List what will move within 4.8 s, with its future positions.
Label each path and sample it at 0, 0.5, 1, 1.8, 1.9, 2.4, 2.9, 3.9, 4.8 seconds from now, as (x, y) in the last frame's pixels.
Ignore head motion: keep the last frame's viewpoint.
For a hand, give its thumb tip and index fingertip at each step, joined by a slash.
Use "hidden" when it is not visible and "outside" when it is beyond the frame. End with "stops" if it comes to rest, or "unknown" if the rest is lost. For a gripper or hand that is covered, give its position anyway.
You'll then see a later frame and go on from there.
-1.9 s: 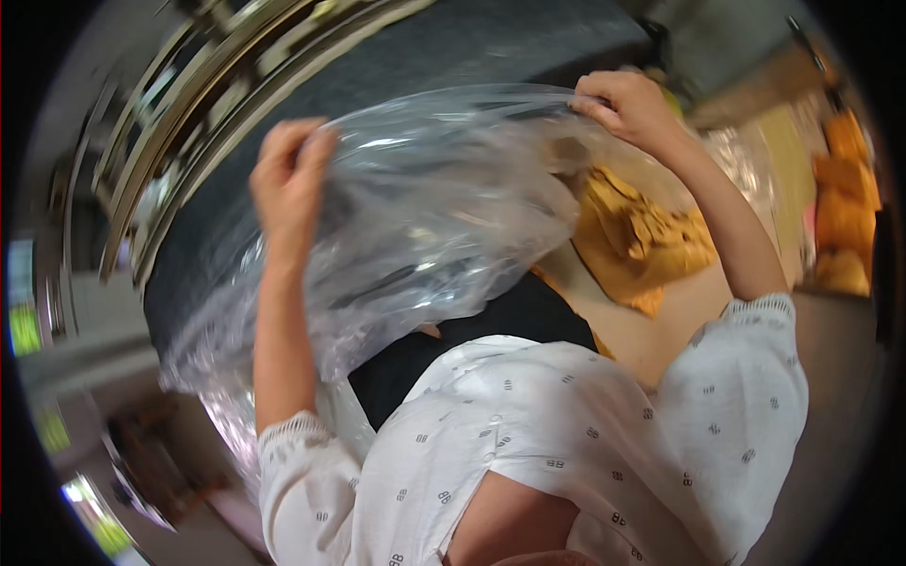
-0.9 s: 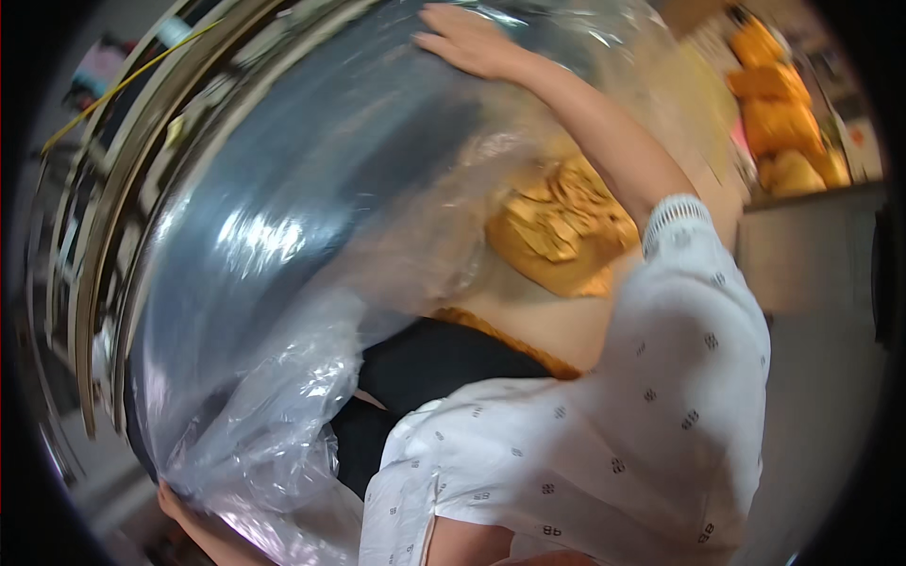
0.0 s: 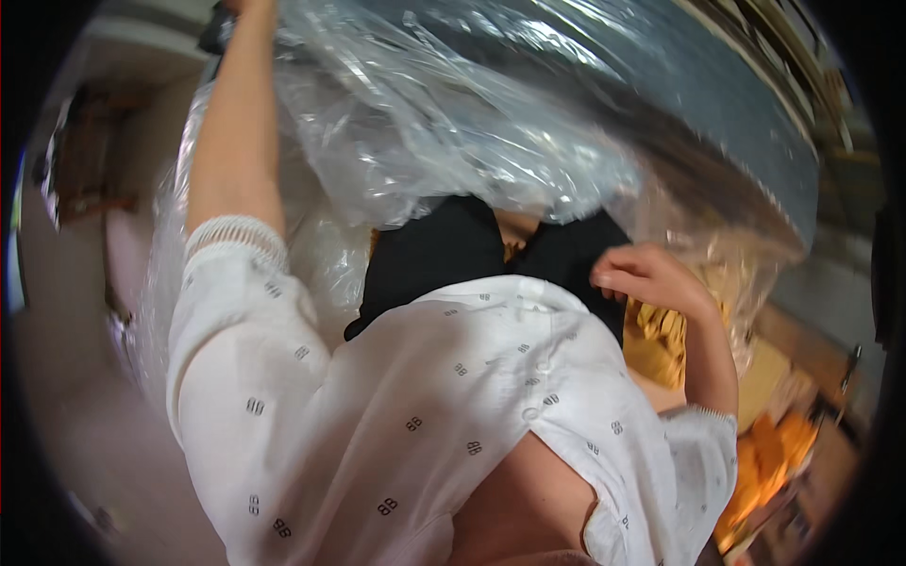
large clear plastic sheet: (474, 127) (486, 128) (514, 119) (572, 162) (606, 160) (626, 159) (625, 147) (610, 145) (596, 114)
left hand: outside outside outside outside outside outside (226, 6)/(217, 13) (209, 10)/(205, 12) (192, 4)/(196, 2)
right hand: (607, 284)/(605, 285) (620, 218)/(628, 189) (643, 176)/(647, 169) (767, 306)/(774, 291) (804, 364)/(814, 357) (796, 252)/(819, 239) (797, 186)/(809, 190) (787, 166)/(787, 168) (817, 125)/(814, 126)

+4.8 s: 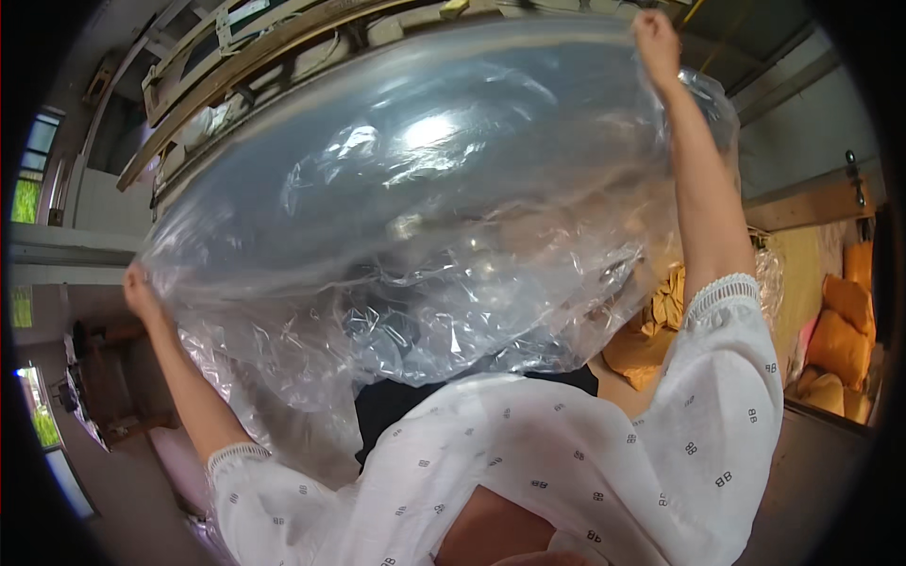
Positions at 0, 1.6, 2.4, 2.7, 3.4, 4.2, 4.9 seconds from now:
large clear plastic sheet: (425, 219) (425, 206) (520, 258) (550, 207) (423, 243) (339, 272) (434, 228)
left hand: (135, 270)/(137, 266) (118, 248)/(117, 249) (285, 129)/(286, 131) (162, 251)/(164, 262) (189, 225)/(190, 229) (189, 193)/(188, 197) (184, 201)/(183, 200)
right hand: (635, 17)/(636, 20) (631, 59)/(641, 70) (743, 353)/(747, 344) (818, 104)/(814, 103) (712, 81)/(708, 88) (270, 185)/(280, 180) (783, 115)/(723, 39)

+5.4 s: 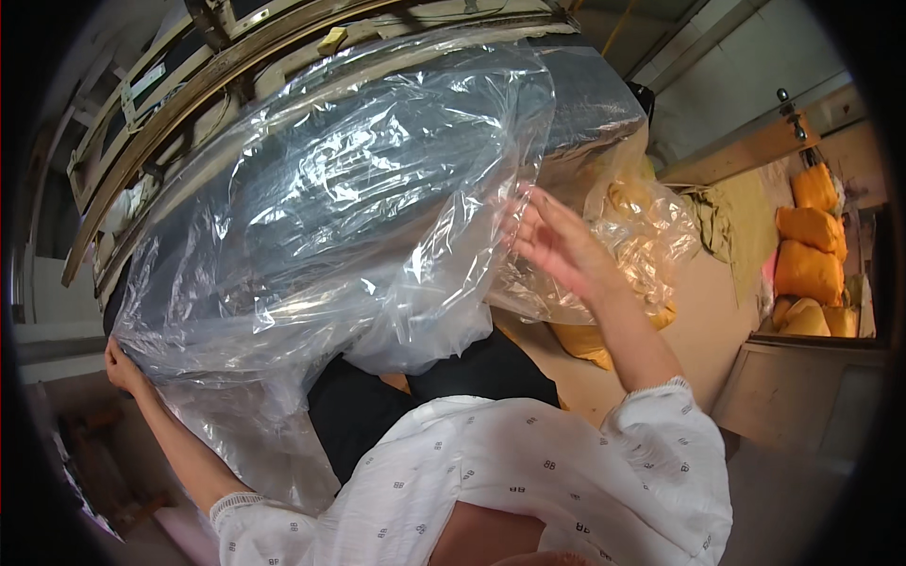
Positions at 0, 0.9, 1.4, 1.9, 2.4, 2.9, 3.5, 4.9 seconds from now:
large clear plastic sheet: (361, 233) (392, 251) (373, 246) (371, 257) (341, 226) (345, 229) (350, 222) (446, 260)
left hand: (110, 340)/(110, 340) (114, 343)/(113, 340) (98, 369)/(98, 364) (105, 468)/(102, 460) (93, 339)/(92, 333) (98, 282)/(100, 280) (97, 294)/(100, 292) outside
right hand: (539, 190)/(517, 189) (581, 106)/(598, 106) (544, 68)/(547, 66) (497, 65)/(504, 63) outside (527, 18)/(533, 21) (558, 4)/(565, 13) (479, 133)/(479, 107)

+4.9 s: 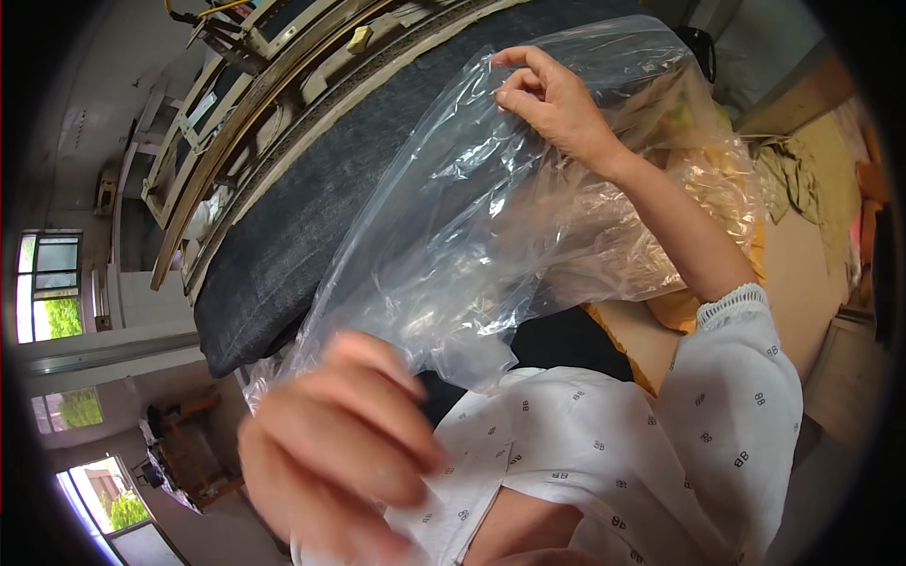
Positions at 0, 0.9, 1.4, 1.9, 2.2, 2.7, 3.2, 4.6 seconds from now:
large clear plastic sheet: (495, 226) (523, 217) (503, 226) (401, 298) (378, 312) (470, 200) (425, 247) (406, 302)
left hand: outside/(386, 540) (515, 94)/(504, 64) (499, 86)/(503, 81) (260, 220)/(262, 220) (200, 321)/(202, 322) (187, 369)/(188, 371) (193, 327)/(196, 330) (190, 322)/(190, 324)
right hand: (504, 95)/(500, 70) (538, 135)/(521, 91) (572, 52)/(574, 43) (664, 242)/(661, 232) (786, 85)/(781, 73) (612, 23)/(615, 2) outside (653, 183)/(642, 159)

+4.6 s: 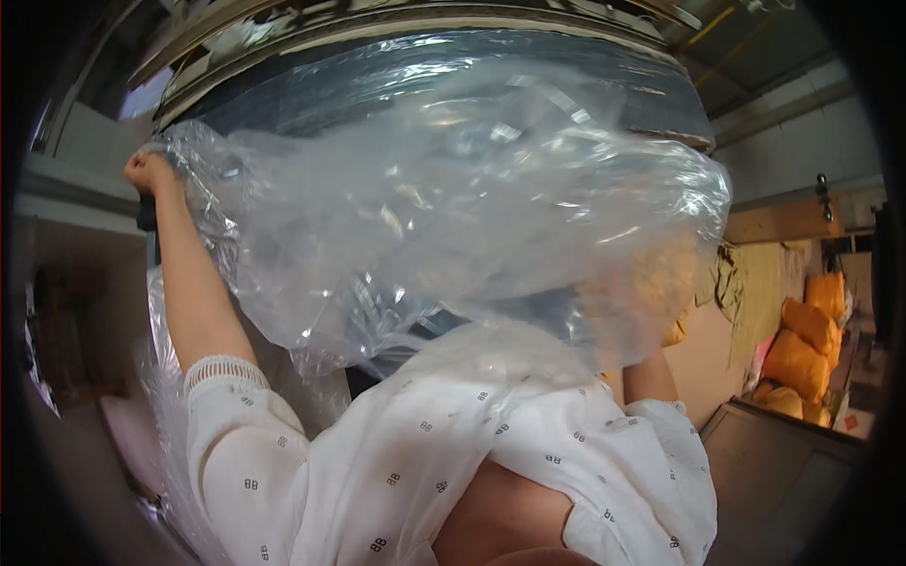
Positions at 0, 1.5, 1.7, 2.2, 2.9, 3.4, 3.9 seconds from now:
large clear plastic sheet: (439, 212) (492, 199) (483, 182) (490, 169) (460, 184) (459, 204) (441, 163)
left hand: (140, 151)/(136, 155) (143, 147)/(141, 150) (128, 164)/(127, 167) (129, 167)/(130, 169) (82, 266)/(82, 261) (131, 337)/(130, 331) (140, 149)/(140, 149)
right hand: (664, 216)/(658, 198) (730, 156)/(726, 150) (701, 98)/(696, 98) (671, 89)/(671, 96) (606, 55)/(614, 59) (592, 41)/(594, 38) (647, 41)/(648, 44)

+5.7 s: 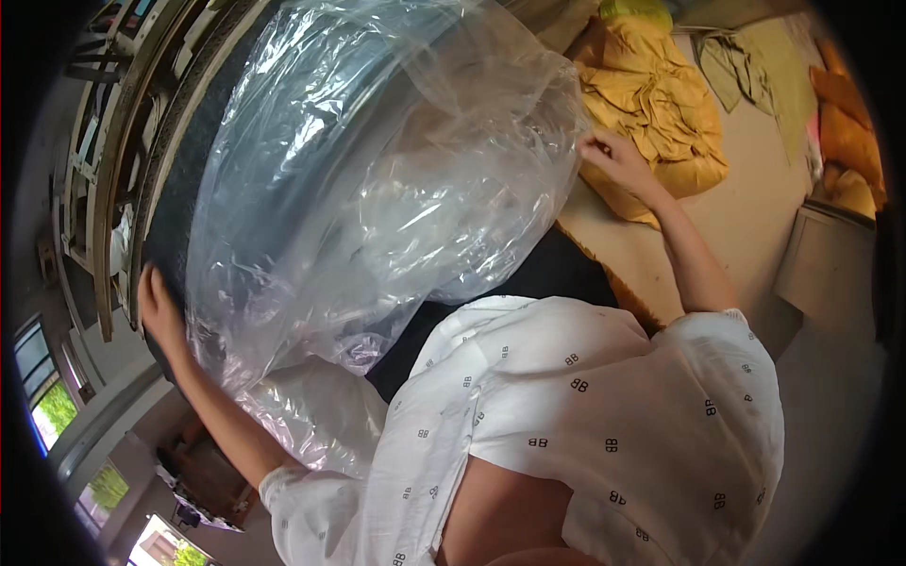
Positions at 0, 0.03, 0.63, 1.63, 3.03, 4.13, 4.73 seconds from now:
large clear plastic sheet: (382, 191) (380, 195) (392, 175) (339, 187) (357, 214) (295, 175) (287, 162)
left hand: (141, 320)/(136, 310) (148, 281)/(143, 267) (221, 148)/(210, 144) (188, 338)/(191, 344) (273, 399)/(275, 402) (127, 256)/(134, 270) (126, 275)/(135, 274)
right hand: (578, 151)/(577, 146) (571, 150)/(570, 145) (681, 1)/(672, 2) outside outside outside outside

